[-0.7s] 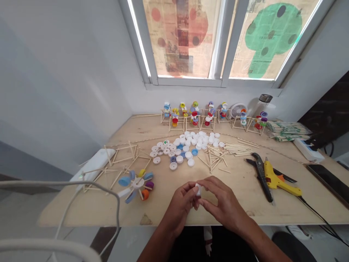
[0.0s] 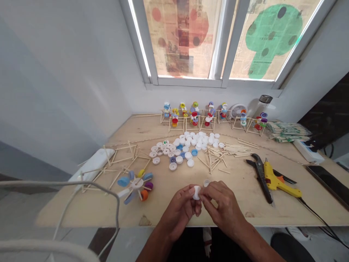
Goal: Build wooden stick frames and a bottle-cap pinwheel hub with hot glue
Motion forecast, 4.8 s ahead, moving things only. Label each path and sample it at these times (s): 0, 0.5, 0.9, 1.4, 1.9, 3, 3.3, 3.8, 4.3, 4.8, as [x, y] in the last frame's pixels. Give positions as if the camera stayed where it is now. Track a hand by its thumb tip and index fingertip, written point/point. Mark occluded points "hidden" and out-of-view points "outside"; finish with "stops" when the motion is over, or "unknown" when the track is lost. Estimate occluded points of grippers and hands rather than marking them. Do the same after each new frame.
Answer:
white bottle cap: [196, 192] [183, 183] [180, 177] hidden hidden hidden [176, 175] stops
white bottle cap: [207, 183] [207, 183] [206, 184] [193, 175] [193, 175] [190, 174] stops
wooden stick frame with legs: [211, 161] [211, 161] [211, 161] [211, 161] [211, 161] [212, 161] [210, 161] [217, 167] [212, 187] [209, 188]
left hand: [196, 189]/[201, 192] [186, 187]/[187, 181] [180, 181]/[181, 171] [181, 172]/[182, 166] [190, 166]/[191, 167] [190, 179]/[193, 177] [201, 181]/[206, 177] [207, 178]/[203, 167] [212, 182]/[212, 178] [207, 183]/[207, 180]
right hand: [204, 194]/[200, 199] [218, 193]/[215, 183] [209, 188]/[208, 184] [202, 181]/[200, 175] [208, 189]/[203, 186] [218, 160]/[215, 156] [216, 156]/[214, 158] [226, 169]/[225, 175] [223, 194]/[216, 191] [235, 177]/[231, 168]

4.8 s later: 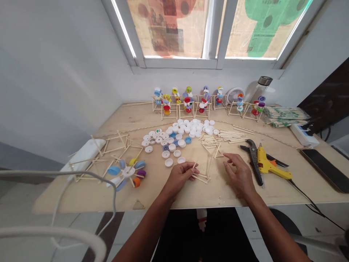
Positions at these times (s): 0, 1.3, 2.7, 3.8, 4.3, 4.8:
wooden stick frame with legs: [200, 175] [198, 174] [206, 182] [205, 182] [205, 184] [206, 181]
wooden stick triangle frame: [212, 159] [213, 172] [216, 177] [218, 180] [216, 181] [220, 178]
left hand: [198, 169]/[199, 166] [189, 174]/[195, 166] [199, 177]/[192, 158] [198, 187]/[201, 178] [201, 185]/[198, 174] [200, 180]/[197, 172]
right hand: [227, 163]/[223, 155] [216, 177]/[213, 175] [219, 182]/[215, 180] [221, 185]/[217, 180] [221, 185]/[217, 182] [222, 182]/[220, 182]

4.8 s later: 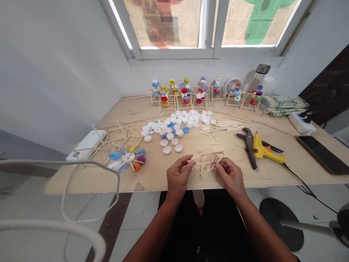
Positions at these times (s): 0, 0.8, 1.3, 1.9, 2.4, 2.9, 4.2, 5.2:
wooden stick frame with legs: [200, 163] [192, 161] [191, 161] stops
wooden stick triangle frame: [214, 161] [215, 162] [213, 161] [212, 161] [214, 165] [212, 166] [208, 164] [205, 161]
left hand: [194, 163]/[192, 156] [185, 160]/[183, 152] [182, 158]/[179, 151] [182, 159]/[179, 152] [181, 159]/[180, 152] [179, 159]/[179, 152] [176, 159]/[176, 154] [182, 160]/[179, 150]
right hand: [216, 165]/[214, 165] [216, 171]/[213, 169] [217, 169]/[214, 167] [220, 160]/[219, 153] [219, 158]/[220, 159] [217, 161]/[218, 162] [215, 161]/[214, 158] [210, 159]/[207, 154]

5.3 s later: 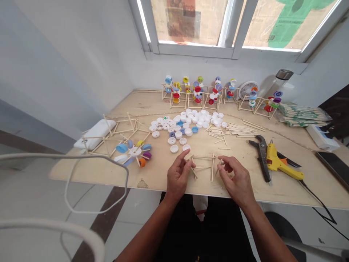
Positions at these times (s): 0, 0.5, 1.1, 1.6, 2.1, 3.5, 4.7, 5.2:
wooden stick triangle frame: [215, 167] [214, 167] [215, 167] [215, 166] [213, 166] [221, 161] [205, 167] [204, 168]
left hand: [191, 162]/[188, 150] [195, 164]/[193, 151] [196, 165]/[196, 151] [195, 165]/[197, 151] [196, 166]/[198, 151] [189, 170]/[190, 157] [190, 175]/[193, 165] [197, 174]/[199, 168]
right hand: [221, 166]/[218, 158] [217, 170]/[216, 157] [217, 170]/[217, 156] [217, 170]/[216, 156] [215, 168]/[214, 156] [225, 169]/[222, 169] [203, 177]/[201, 176] [203, 177]/[200, 177]

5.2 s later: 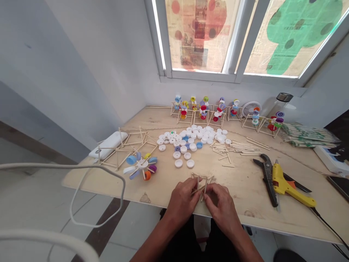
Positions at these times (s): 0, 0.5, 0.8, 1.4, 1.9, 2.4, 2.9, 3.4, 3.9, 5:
wooden stick triangle frame: [207, 186] [209, 183] [209, 186] [207, 186] [207, 186] [208, 186] [209, 185] [210, 184] [235, 182] [233, 183]
single wooden stick: hidden hidden hidden [173, 190] [151, 192] [167, 176] [167, 181] stops
left hand: [200, 191]/[202, 185] [200, 195]/[206, 192] [199, 196]/[207, 189] [163, 198]/[170, 190] [142, 206]/[143, 197] [167, 188]/[171, 182] [201, 185]/[202, 184] [199, 186]/[198, 192] [193, 183]/[189, 194] [194, 187]/[192, 194]
right hand: [206, 195]/[203, 195] [202, 190]/[202, 195] [202, 191]/[200, 193] [203, 190]/[202, 193] [203, 190]/[204, 194] [205, 191]/[204, 193] [204, 191]/[203, 194] [204, 192]/[202, 194] [231, 185]/[229, 185] [233, 189]/[231, 186]

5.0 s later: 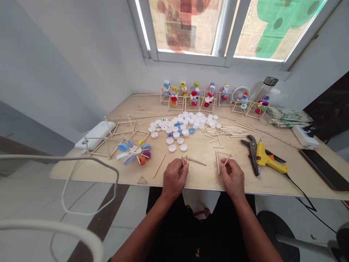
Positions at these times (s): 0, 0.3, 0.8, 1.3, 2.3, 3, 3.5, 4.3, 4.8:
wooden stick frame with legs: [189, 162] [189, 161] [190, 161] [184, 162] hidden [177, 142] stops
wooden stick triangle frame: [222, 161] [221, 160] [221, 161] [218, 159] [212, 137] stops
left hand: [187, 166]/[185, 172] [187, 166]/[186, 171] [189, 168]/[189, 171] [182, 163]/[176, 154] [203, 135]/[206, 132] [203, 137]/[206, 136] [204, 138]/[207, 139] [203, 138]/[205, 139] [203, 138]/[204, 140]
right hand: [222, 165]/[220, 163] [221, 165]/[218, 160] [225, 161]/[220, 162] [224, 157]/[219, 157] [215, 134]/[211, 135] [215, 131]/[213, 128] [213, 129]/[212, 132] [240, 125]/[242, 127] [223, 127]/[219, 128]

